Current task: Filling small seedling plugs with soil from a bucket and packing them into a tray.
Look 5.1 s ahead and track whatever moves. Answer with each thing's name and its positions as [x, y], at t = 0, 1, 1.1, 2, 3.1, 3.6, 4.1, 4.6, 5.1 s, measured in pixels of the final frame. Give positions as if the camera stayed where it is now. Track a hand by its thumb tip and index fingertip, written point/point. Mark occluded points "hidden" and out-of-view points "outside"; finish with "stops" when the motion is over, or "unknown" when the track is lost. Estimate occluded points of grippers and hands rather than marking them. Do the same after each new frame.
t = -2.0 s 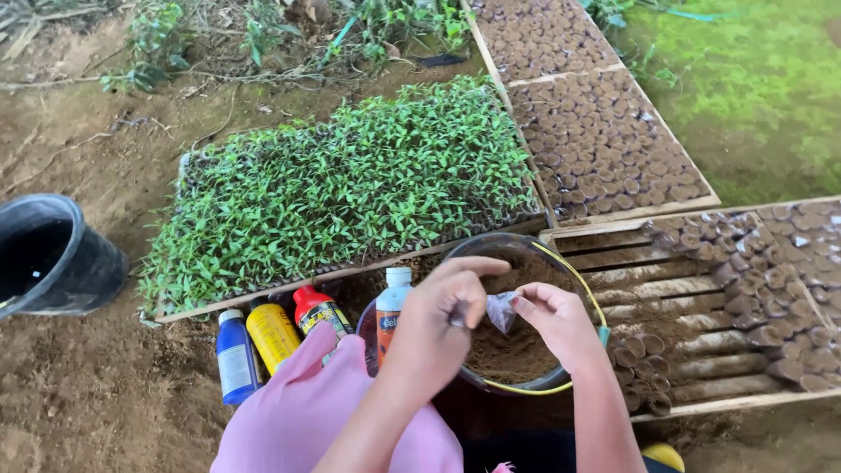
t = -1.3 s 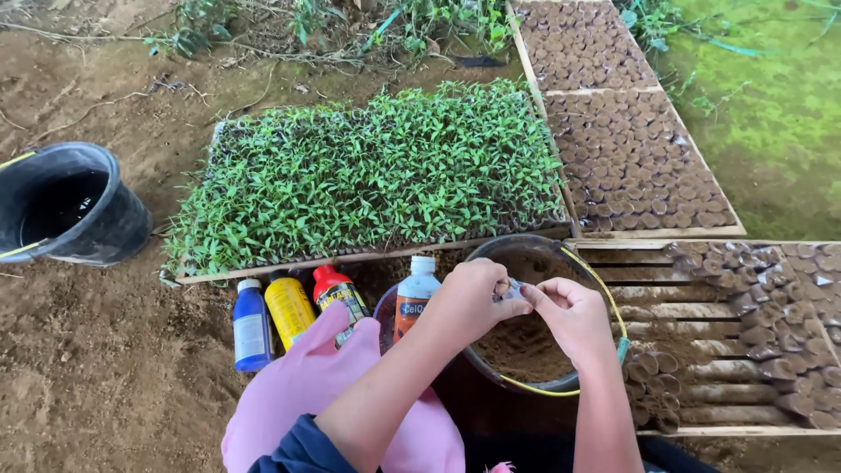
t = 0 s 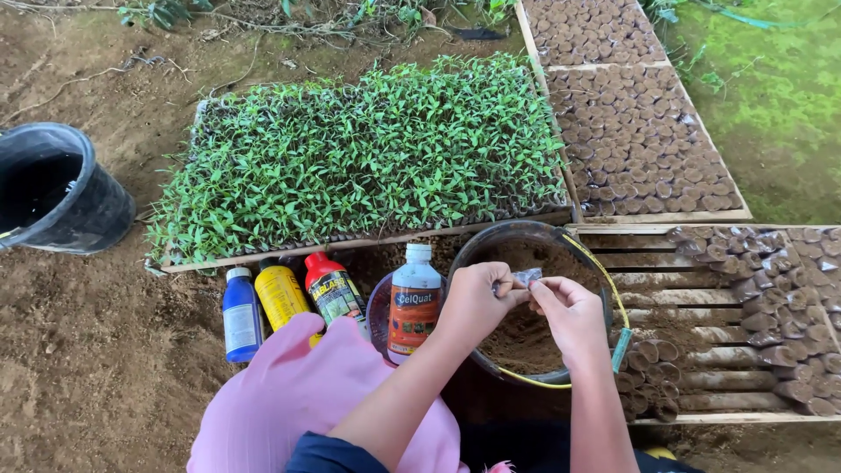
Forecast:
small clear plastic seedling bag: [524, 279] [507, 291] [507, 289] [499, 301] [505, 301] [504, 299] [508, 304] stops
left hand: [522, 298]/[497, 301] [494, 284]/[501, 279] [493, 288]/[501, 280] [489, 293]/[496, 289] [499, 305]/[506, 296] [503, 303]/[514, 293] [498, 310]/[510, 299] stops
right hand: [533, 287]/[529, 287] [516, 297]/[520, 296] [518, 296]/[518, 295] [505, 343]/[501, 330] [522, 307]/[516, 289] [518, 297]/[523, 290] [519, 300]/[520, 295] [493, 350]/[496, 334] [525, 303]/[522, 290]

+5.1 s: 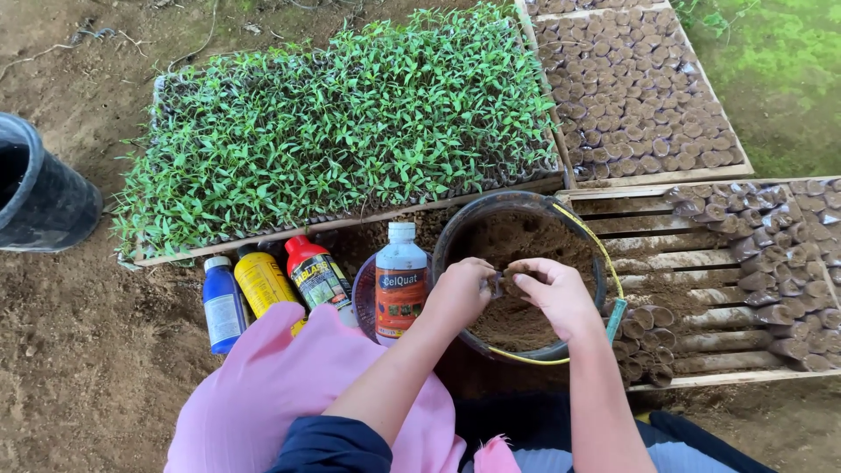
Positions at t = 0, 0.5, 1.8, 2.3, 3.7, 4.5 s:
small clear plastic seedling bag: [495, 285] [496, 280] [496, 283] [501, 280] [508, 272] [511, 288]
left hand: [484, 289]/[493, 277] [485, 288]/[496, 280] [489, 289]/[498, 274] [497, 288]/[506, 269] [519, 291]/[512, 270] [513, 305]/[506, 284]
right hand: [513, 279]/[509, 265] [517, 280]/[506, 258] [521, 296]/[507, 267] [517, 274]/[522, 259] [536, 313]/[546, 293] [526, 276]/[519, 265]

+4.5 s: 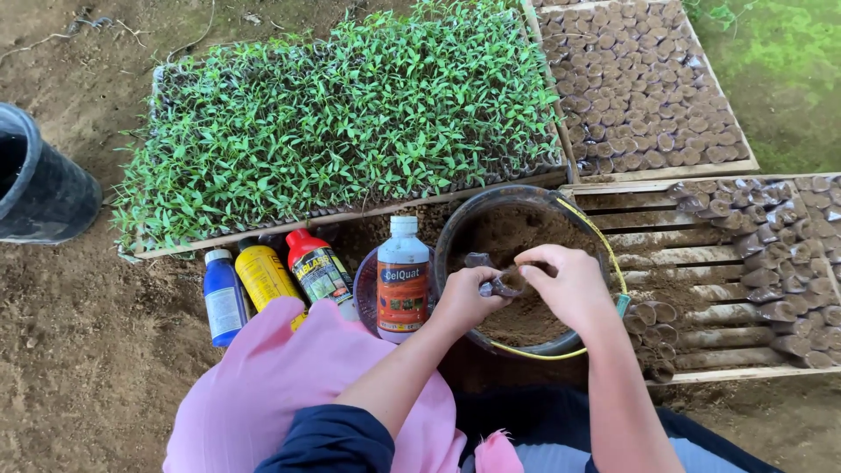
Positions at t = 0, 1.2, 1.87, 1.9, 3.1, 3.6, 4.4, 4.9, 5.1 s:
small clear plastic seedling bag: [510, 282] [502, 270] [503, 276] [503, 276] [508, 276] [502, 276] [505, 284] [495, 284] [490, 289]
left hand: [512, 299]/[505, 279] [518, 290]/[508, 266] [513, 295]/[506, 274] [513, 295]/[506, 276] [514, 295]/[510, 256] [512, 292]/[506, 272] [511, 298]/[504, 280] [505, 297]/[497, 281] [500, 298]/[492, 289]
right hand: [525, 271]/[518, 259] [532, 299]/[536, 302] [537, 266]/[531, 251] [542, 258]/[535, 243] [524, 256]/[522, 244] [493, 320]/[492, 316] [521, 286]/[500, 266] [514, 291]/[513, 283] [510, 293]/[513, 289]

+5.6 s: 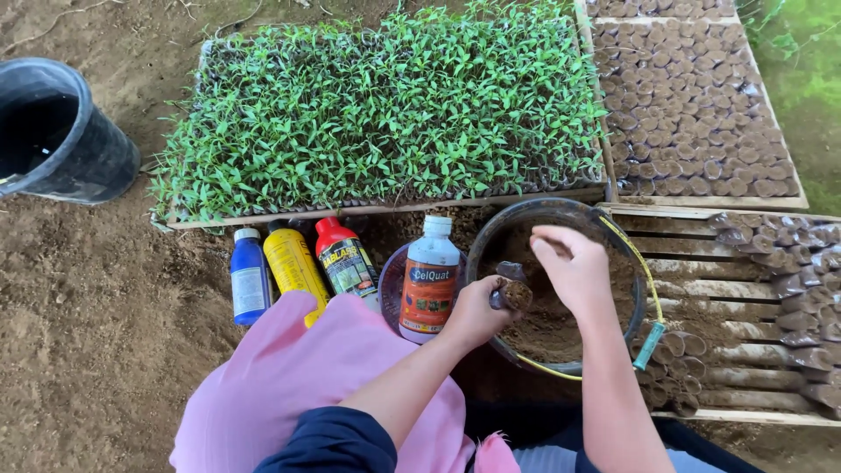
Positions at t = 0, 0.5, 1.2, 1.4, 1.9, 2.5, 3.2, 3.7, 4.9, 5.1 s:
small clear plastic seedling bag: [515, 297] [524, 293] [524, 291] [524, 293] [526, 290] [528, 291] [528, 290] [524, 287] [532, 286] [533, 286]
small clear plastic seedling bag: [497, 300] [505, 296] [506, 295] [506, 294] [506, 292] stops
left hand: [524, 309]/[513, 297] [532, 304]/[527, 286] [535, 300]/[535, 284] [535, 300]/[533, 283] [535, 300]/[533, 281] [537, 296]/[533, 280] [534, 304]/[530, 280] [532, 298]/[530, 277] [542, 305]/[536, 280] [544, 304]/[538, 279]
right hand: [535, 244]/[534, 230] [530, 281]/[534, 262] [520, 290]/[536, 263] [532, 281]/[545, 260] [528, 290]/[543, 261] [526, 282]/[545, 258] [531, 275]/[547, 256] [519, 284]/[536, 259] [531, 272]/[543, 257] [529, 278]/[545, 259]

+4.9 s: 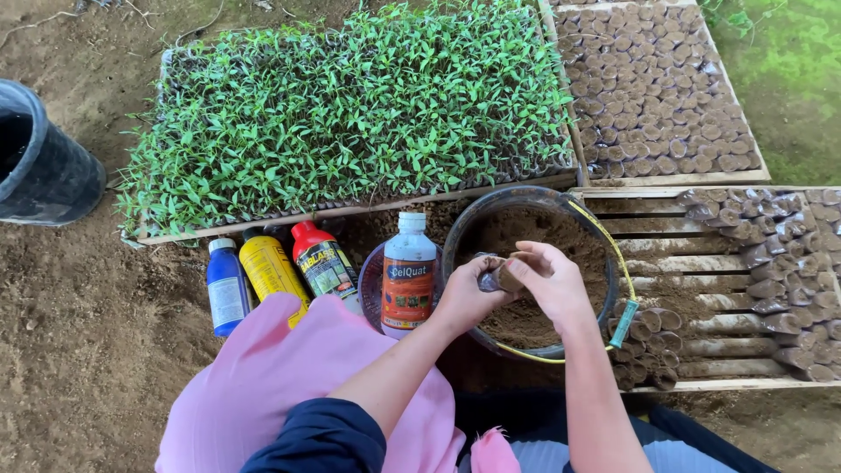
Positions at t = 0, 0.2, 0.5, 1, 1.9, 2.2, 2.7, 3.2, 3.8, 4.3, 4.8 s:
small clear plastic seedling bag: [507, 276] [508, 276] [515, 279] [532, 273] [652, 296] [625, 298] [632, 299] [644, 303] stops
small clear plastic seedling bag: [488, 281] [489, 281] [494, 283] [507, 280] [489, 280] [486, 282] [491, 284] [494, 286] [498, 290] [497, 284] [501, 261]
left hand: [519, 294]/[511, 270] [521, 294]/[514, 269] [527, 296]/[520, 269] [532, 292]/[524, 256] [512, 286]/[518, 278] [509, 288]/[513, 280] [511, 293]/[519, 284] [515, 299]/[517, 275] [510, 304]/[514, 268] [495, 291]/[513, 254] [511, 271]/[494, 248]
right hand: [506, 262]/[517, 247] [504, 269]/[519, 248] [517, 263]/[521, 250] [522, 271]/[527, 255] [640, 283]/[636, 280] [622, 289]/[612, 289] [656, 311]/[615, 291] [673, 267]/[663, 254] [519, 286]/[517, 282] [507, 285]/[506, 280] [511, 276]/[511, 267]

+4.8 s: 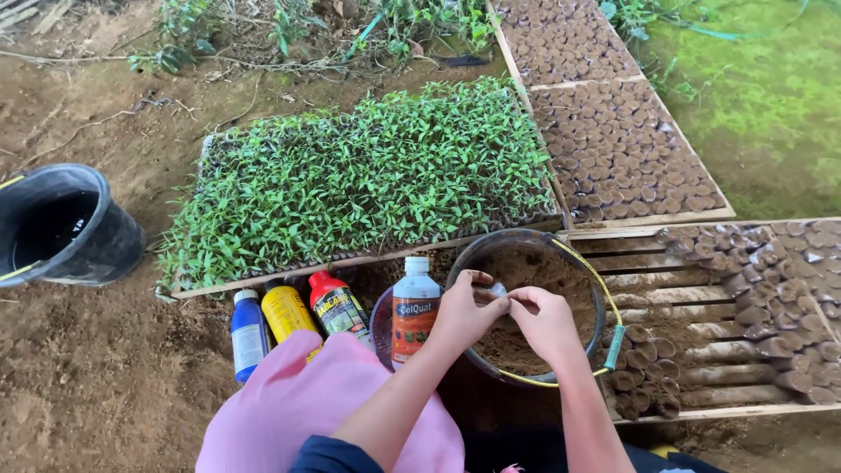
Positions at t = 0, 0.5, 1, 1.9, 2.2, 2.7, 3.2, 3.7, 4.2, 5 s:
small clear plastic seedling bag: [495, 292] [493, 292] [486, 304] [490, 303] [486, 300] [489, 301] [492, 304] [487, 303] [501, 312] [498, 313]
left hand: [504, 299]/[488, 281] [485, 300]/[495, 295] [475, 300]/[483, 294] [477, 311]/[479, 314] [481, 316]/[479, 313] [487, 319]/[484, 319] [487, 312]/[491, 306] [479, 311]/[486, 299] [494, 324]/[501, 314] [492, 317]/[499, 303]
right hand: [506, 305]/[505, 298] [501, 293]/[502, 290] [488, 329]/[503, 320] [495, 316]/[494, 294] [497, 320]/[488, 298] [502, 317]/[487, 297] [517, 324]/[521, 317] [495, 337]/[490, 327] [513, 321]/[501, 305] [490, 346]/[491, 340]

